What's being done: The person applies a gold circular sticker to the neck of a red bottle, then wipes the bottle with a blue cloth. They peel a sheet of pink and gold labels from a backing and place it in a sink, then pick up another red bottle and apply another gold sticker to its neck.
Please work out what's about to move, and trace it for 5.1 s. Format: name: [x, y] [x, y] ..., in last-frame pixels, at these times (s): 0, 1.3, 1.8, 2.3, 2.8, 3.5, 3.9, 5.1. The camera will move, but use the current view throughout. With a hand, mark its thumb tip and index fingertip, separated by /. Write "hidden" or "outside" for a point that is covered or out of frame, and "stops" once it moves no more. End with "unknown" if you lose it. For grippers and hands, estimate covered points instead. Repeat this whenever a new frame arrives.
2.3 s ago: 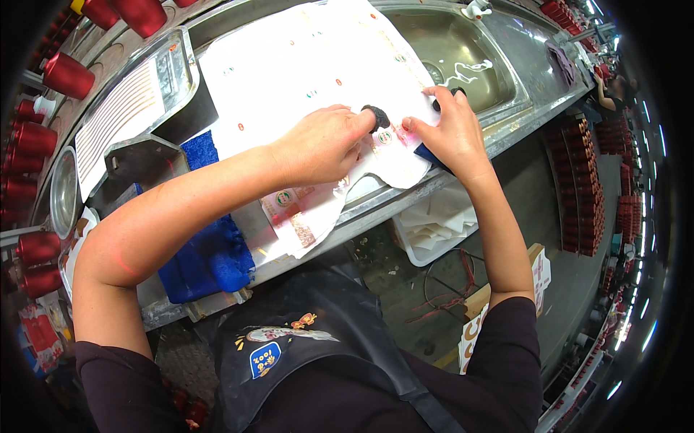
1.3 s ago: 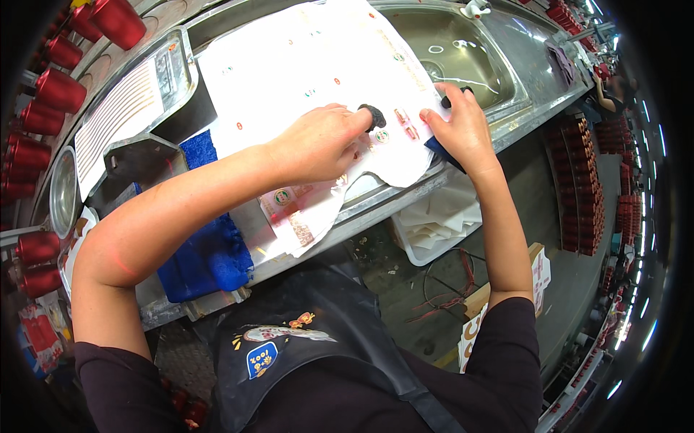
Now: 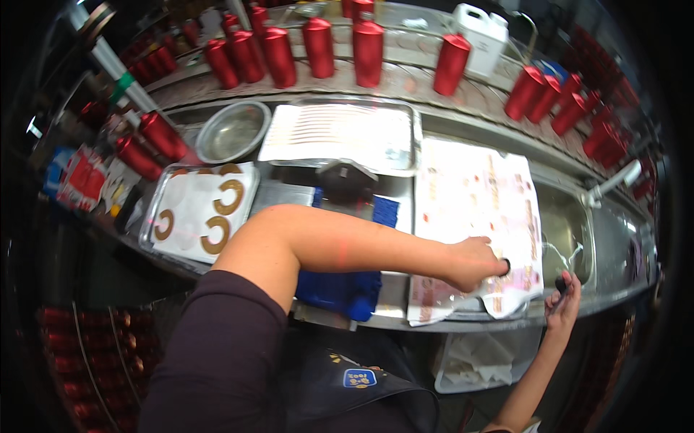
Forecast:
dark blue scraper: [560, 294] [472, 223] [492, 267] [457, 243] [467, 251] [467, 247] [462, 252] [457, 258]
red metallic bottle: [222, 63] [222, 63] [316, 50] [240, 75] [163, 150] [121, 197] [119, 190] [119, 190]
left hand: [475, 279]/[489, 274] [199, 85]/[178, 81] [326, 20]/[314, 27] [212, 70]/[231, 62] [147, 113]/[156, 111] [105, 173]/[105, 180] [110, 141]/[108, 145] [212, 58]/[229, 54]
right hand: [571, 272]/[565, 271] [484, 201]/[476, 202] [507, 251]/[501, 248] [472, 217]/[465, 216] [479, 225]/[472, 225] [476, 223]/[469, 224] [473, 229]/[468, 231] [470, 237]/[466, 236]

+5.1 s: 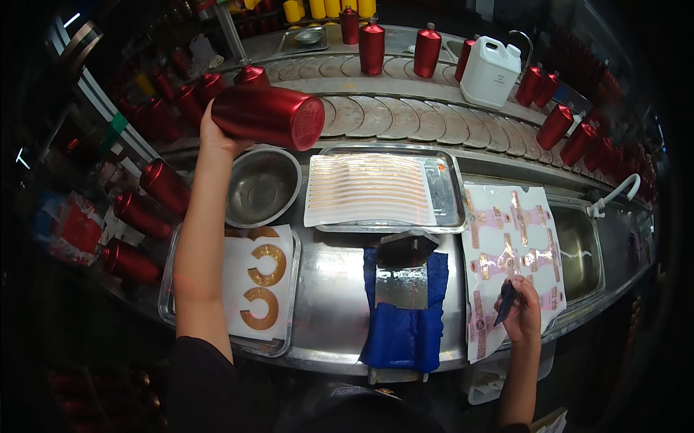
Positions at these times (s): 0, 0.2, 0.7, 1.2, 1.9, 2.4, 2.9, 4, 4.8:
dark blue scraper: [505, 302] [491, 305] [505, 299] [497, 293] [507, 299] [501, 300] [502, 309] [504, 311] [472, 319]
red metallic bottle: [267, 117] [256, 147] [180, 149] [201, 169] stops
red metallic bottle: [252, 79] [252, 79] [252, 79] [252, 79] [299, 96] [312, 96] [366, 96] [438, 99] [438, 99]
red metallic bottle: hidden hidden hidden [205, 109] [205, 109] [205, 109] [205, 109] [392, 92] [304, 174]
left hand: [221, 92]/[241, 87] [201, 101]/[224, 100] [162, 107]/[160, 114] [191, 131]/[174, 133] [301, 60]/[290, 66] [276, 59]/[277, 63] [380, 63]/[362, 63] [399, 59]/[384, 66] [247, 110]/[269, 114]
right hand: [517, 281]/[513, 280] [502, 285]/[494, 282] [515, 279]/[511, 280] [506, 271]/[503, 273] [518, 280]/[513, 281] [512, 280]/[507, 281] [512, 291]/[509, 290] [517, 293]/[513, 294] [451, 286]/[444, 282]

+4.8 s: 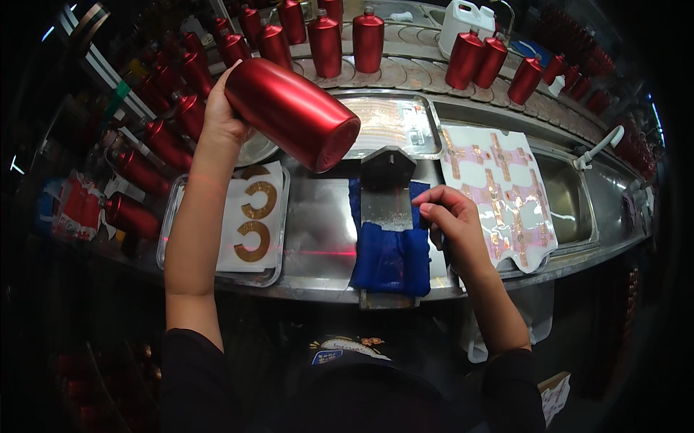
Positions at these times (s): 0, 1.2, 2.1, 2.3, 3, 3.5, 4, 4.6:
dark blue scraper: [444, 240] hidden hidden hidden hidden [366, 311] [342, 308] [380, 221]
red metallic bottle: [291, 113] [317, 203] [315, 209] stops
gold C-shaped sticker: [258, 200] [258, 200] [258, 200] [231, 200] [192, 197] [204, 207] [291, 270] [333, 197]
left hand: [235, 63]/[255, 64] [349, 210]/[318, 169] [231, 208]/[212, 203] [217, 209]/[196, 201] [183, 204]/[170, 200] [203, 197]/[190, 196] [262, 257]/[246, 221] [285, 214]/[263, 194]
right hand: [421, 206]/[416, 203] [374, 240]/[373, 205] [401, 223]/[399, 196] [403, 221]/[400, 194] [410, 228]/[406, 202] [331, 276]/[320, 258] [310, 270]/[309, 258] [356, 184]/[344, 155]

